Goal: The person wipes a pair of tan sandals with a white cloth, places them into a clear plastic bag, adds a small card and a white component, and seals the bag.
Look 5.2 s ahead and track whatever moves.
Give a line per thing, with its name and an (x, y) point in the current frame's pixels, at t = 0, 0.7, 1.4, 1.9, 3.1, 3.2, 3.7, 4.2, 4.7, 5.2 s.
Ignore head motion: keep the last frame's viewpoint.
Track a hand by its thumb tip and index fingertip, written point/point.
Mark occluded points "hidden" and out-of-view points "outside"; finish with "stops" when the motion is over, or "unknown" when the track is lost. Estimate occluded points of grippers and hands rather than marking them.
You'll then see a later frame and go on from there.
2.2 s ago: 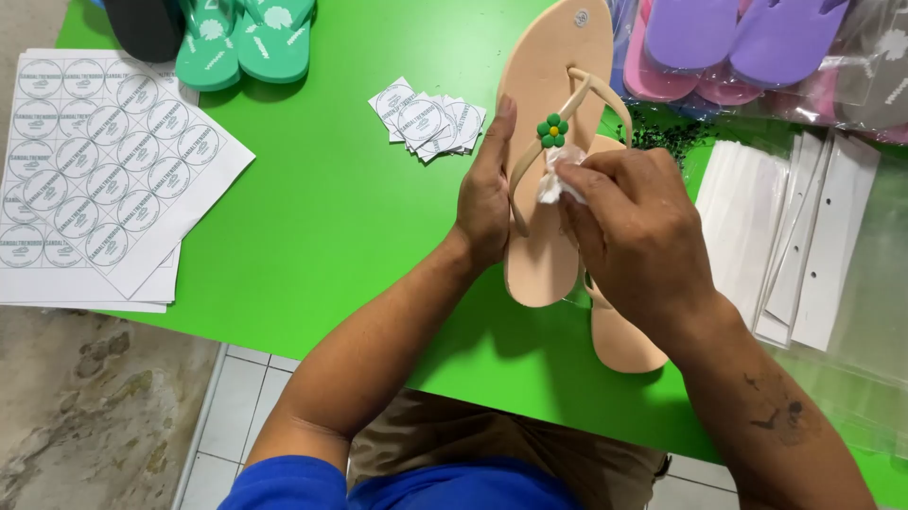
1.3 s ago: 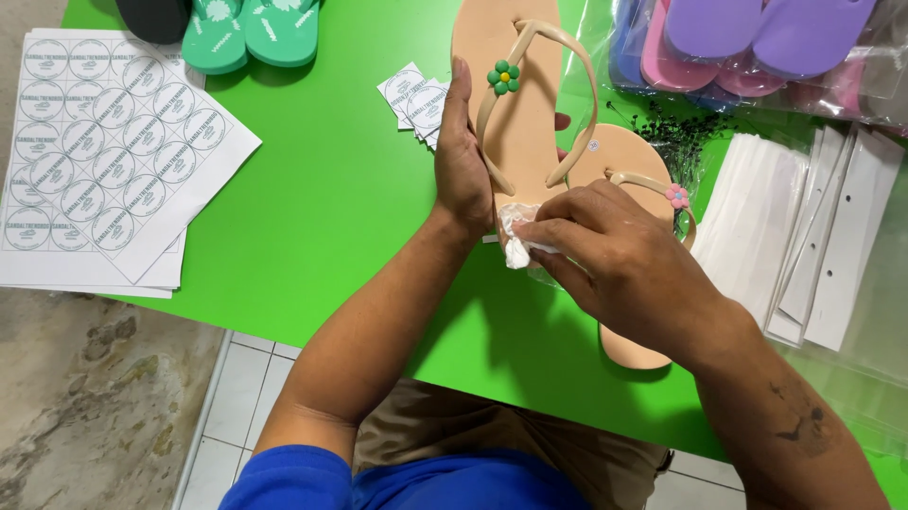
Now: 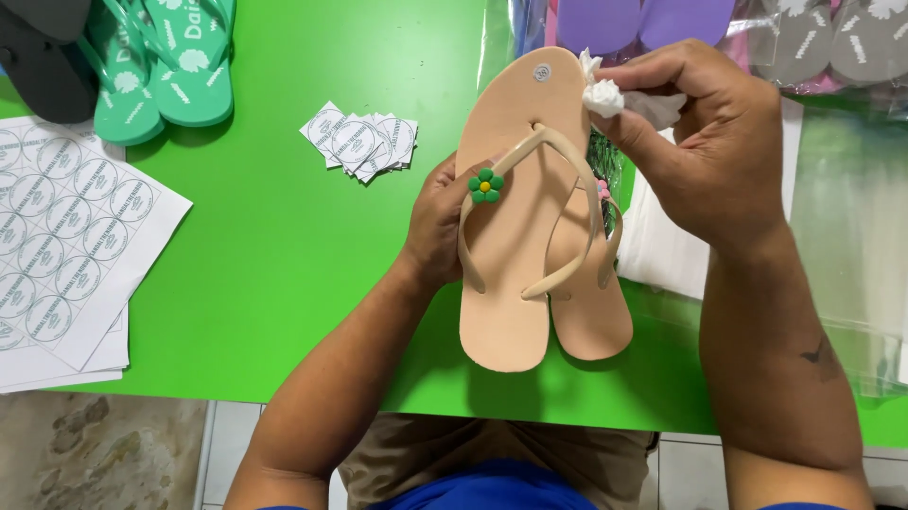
tan sandal with green flower: (516, 210) (452, 160) (451, 165) (507, 240) (434, 145) (465, 150) (529, 309) (514, 293) (514, 275) (516, 222)
crumpled white cloth: (613, 96) (521, 183) (596, 118) (604, 87) (569, 200) (607, 174) (616, 196) (637, 166) (634, 173) (593, 192)
left hand: (492, 161)/(508, 154) (417, 128)/(425, 112) (418, 119)/(435, 113) (508, 183)/(525, 193) (378, 122)/(376, 114) (335, 133)/(370, 86) (543, 204)/(568, 246) (550, 226)/(505, 245) (537, 201)/(525, 226) (498, 148)/(503, 153)
right hand: (597, 107)/(609, 81) (520, 213)/(516, 195) (594, 135)/(603, 112) (609, 95)/(612, 84) (547, 214)/(575, 196) (595, 190)/(616, 174) (626, 205)/(621, 191) (637, 179)/(640, 161) (627, 175)/(629, 165) (579, 202)/(586, 196)

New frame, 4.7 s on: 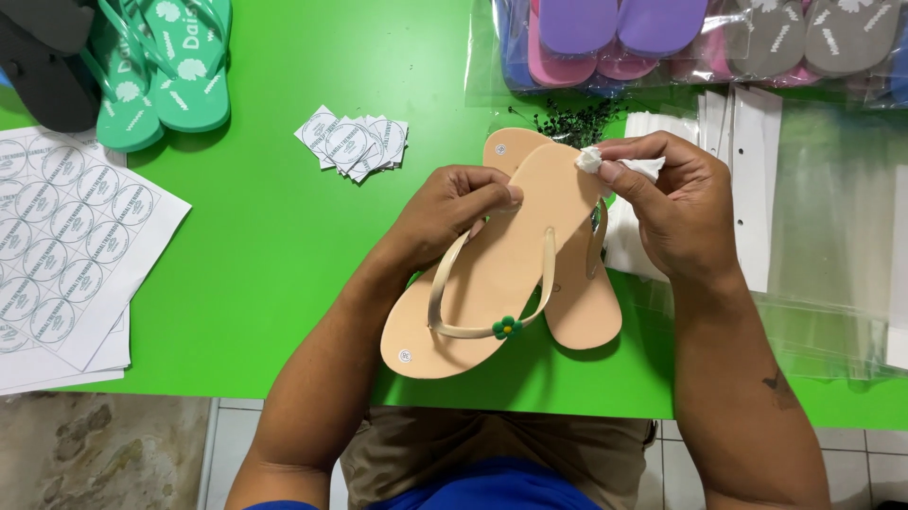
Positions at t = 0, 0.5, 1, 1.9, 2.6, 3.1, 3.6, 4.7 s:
tan sandal with green flower: (499, 265) (501, 215) (458, 174) (544, 154) (513, 278) (514, 231) (518, 238) (536, 244)
crumpled white cloth: (610, 163) (572, 182) (548, 214) (700, 136) (585, 180) (621, 155) (586, 168) (618, 169)
left hand: (519, 193)/(508, 217) (481, 144)/(487, 149) (412, 123)/(418, 145) (487, 170)/(464, 130) (546, 216)/(524, 242) (505, 156)/(519, 158) (521, 169)/(520, 185) (543, 195)/(571, 211)
right hand: (603, 165)/(606, 156) (558, 193)/(566, 187) (537, 215)/(546, 210) (686, 123)/(700, 130) (575, 187)/(573, 177) (607, 155)/(613, 147) (566, 172)/(577, 161) (609, 167)/(632, 149)

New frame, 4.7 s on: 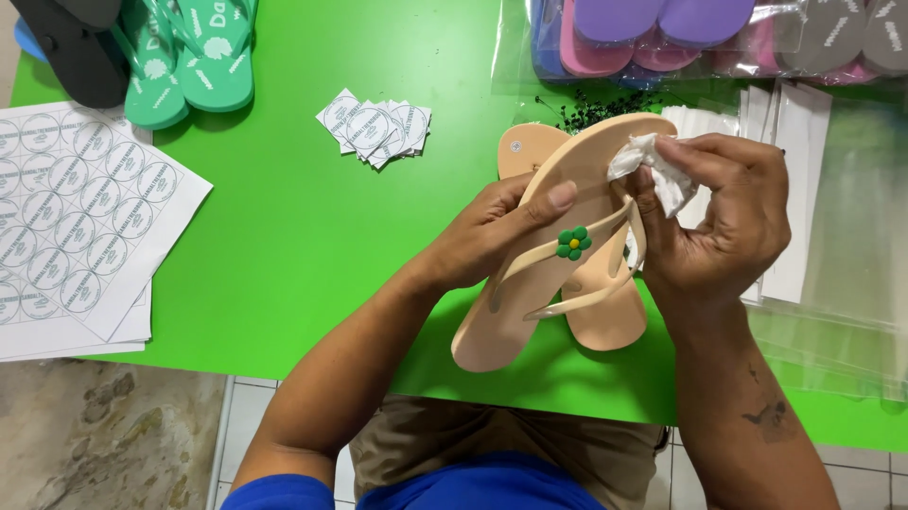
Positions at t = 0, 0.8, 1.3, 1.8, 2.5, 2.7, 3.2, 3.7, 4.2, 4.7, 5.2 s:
tan sandal with green flower: (558, 241) (536, 239) (528, 198) (497, 167) (455, 151) (481, 165) (531, 205) (481, 162) (440, 137) (425, 128) (397, 130)
tan sandal with pink flower: (586, 241) (586, 241) (586, 241) (586, 241) (586, 241) (586, 241) (586, 241) (586, 241) (586, 241) (586, 241) (608, 238)
crumpled white cloth: (650, 166) (624, 167) (569, 198) (493, 257) (510, 277) (621, 196) (615, 176) (560, 221) (561, 244) (644, 143) (636, 141)
left hand: (568, 191)/(596, 208) (530, 153)/(575, 179) (484, 160)/(500, 131) (434, 121)/(485, 110) (389, 97)/(452, 89) (438, 96)/(495, 98) (506, 139)/(497, 172) (437, 108)/(443, 141) (384, 106)/(389, 117) (370, 97)/(367, 137) (325, 85)/(340, 113)
right hand: (640, 163)/(667, 146) (620, 172)/(638, 152) (560, 208)/(578, 193) (495, 264)/(492, 244) (512, 278)/(502, 264) (615, 184)/(618, 174) (609, 173)/(621, 165) (550, 222)/(554, 218) (549, 246)/(550, 242) (689, 124)/(719, 96) (664, 165)/(639, 148)

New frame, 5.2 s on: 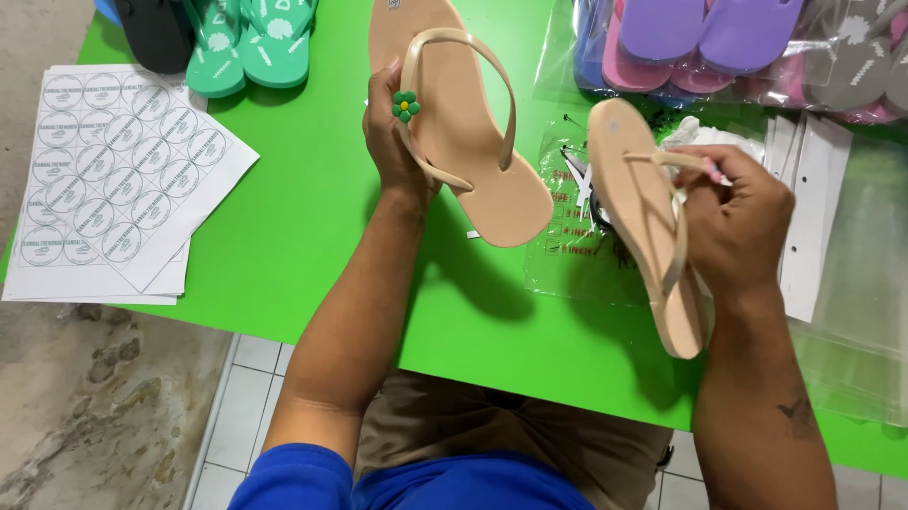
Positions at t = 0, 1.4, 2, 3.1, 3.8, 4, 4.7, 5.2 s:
tan sandal with green flower: (454, 113) (516, 219) (509, 219) (501, 220) stops
tan sandal with pink flower: (645, 227) (608, 218) (587, 228) stops
left hand: (394, 64)/(403, 92) (525, 177)/(514, 158) (517, 178)/(511, 158) (606, 262)/(608, 173) (595, 267)/(584, 205) stops
right hand: (697, 171)/(675, 154) (644, 200)/(661, 166) (607, 207)/(640, 179) (682, 147)/(679, 150) (630, 127)/(623, 114) (626, 127)/(625, 121) (647, 88)/(671, 117) (666, 97)/(667, 106)

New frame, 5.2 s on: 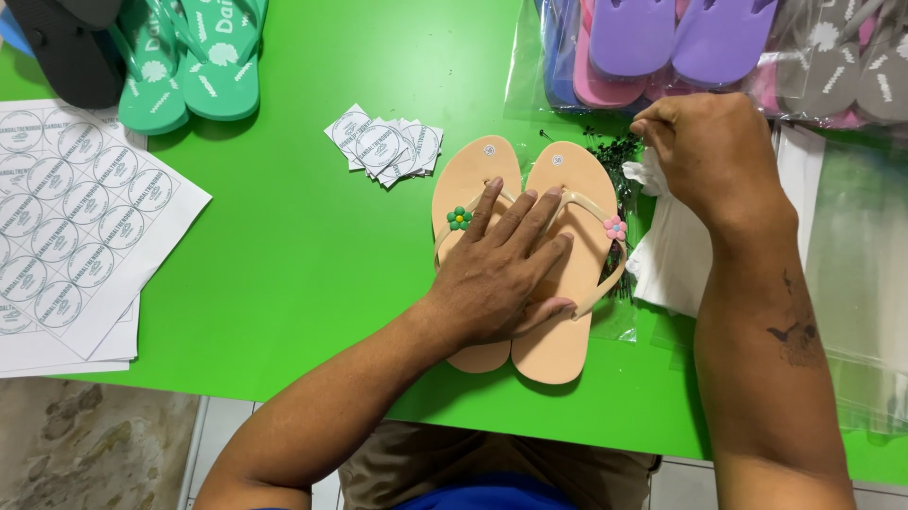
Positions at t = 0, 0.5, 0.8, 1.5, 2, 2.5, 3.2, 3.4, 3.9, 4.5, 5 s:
small black loop fastener: hidden hidden hidden hidden hidden hidden (548, 258) (636, 229) (593, 234) (534, 257) (550, 253)
left hand: (576, 304)/(560, 238) (574, 304)/(559, 238) (576, 305)/(559, 237) (576, 304)/(559, 237) (575, 306)/(559, 239) (588, 289)/(581, 211) (559, 262)/(535, 280) (569, 265)/(548, 252) (485, 251)/(480, 247) (519, 253)/(514, 245) (493, 234)/(477, 232)
right hand: (639, 117)/(640, 125) (619, 131)/(615, 109) (612, 140)/(605, 120) (618, 111)/(631, 114) (669, 70)/(686, 79) (666, 69)/(698, 85) (556, 267)/(559, 248) (614, 234)/(613, 225) (600, 245)/(604, 238) (537, 251)/(550, 267) (559, 253)/(566, 252)

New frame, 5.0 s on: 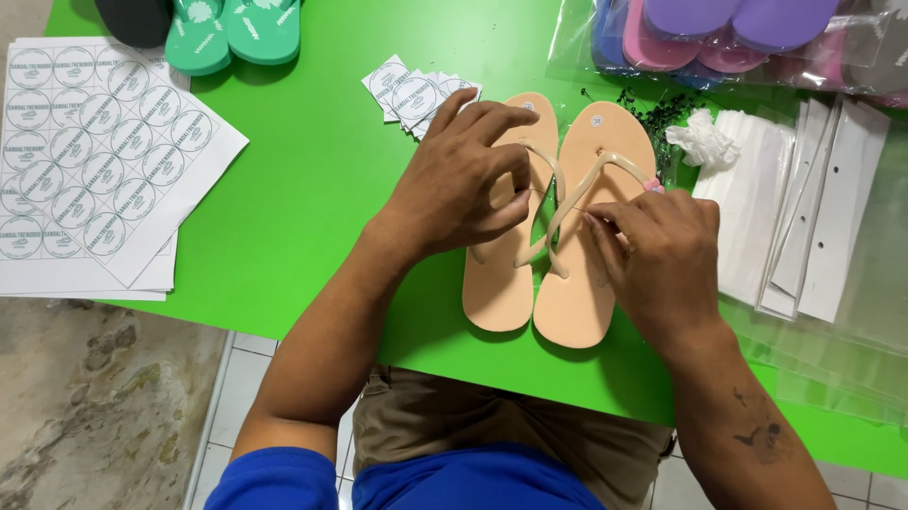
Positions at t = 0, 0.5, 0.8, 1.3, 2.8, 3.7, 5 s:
small black loop fastener: (583, 213) (582, 192) (587, 186) (587, 181) (587, 183) (583, 187) (574, 193)
left hand: (527, 187)/(511, 184) (555, 186)/(546, 188) (568, 185)/(564, 188) (585, 206)/(580, 168) (582, 182)/(581, 169) (578, 180)/(578, 174) (573, 178)/(577, 177)
right hand: (593, 213)/(600, 212) (582, 205)/(595, 201) (591, 192)/(595, 188) (590, 188)/(595, 178) (588, 191)/(593, 192) (588, 186)/(594, 182) (575, 190)/(585, 190)

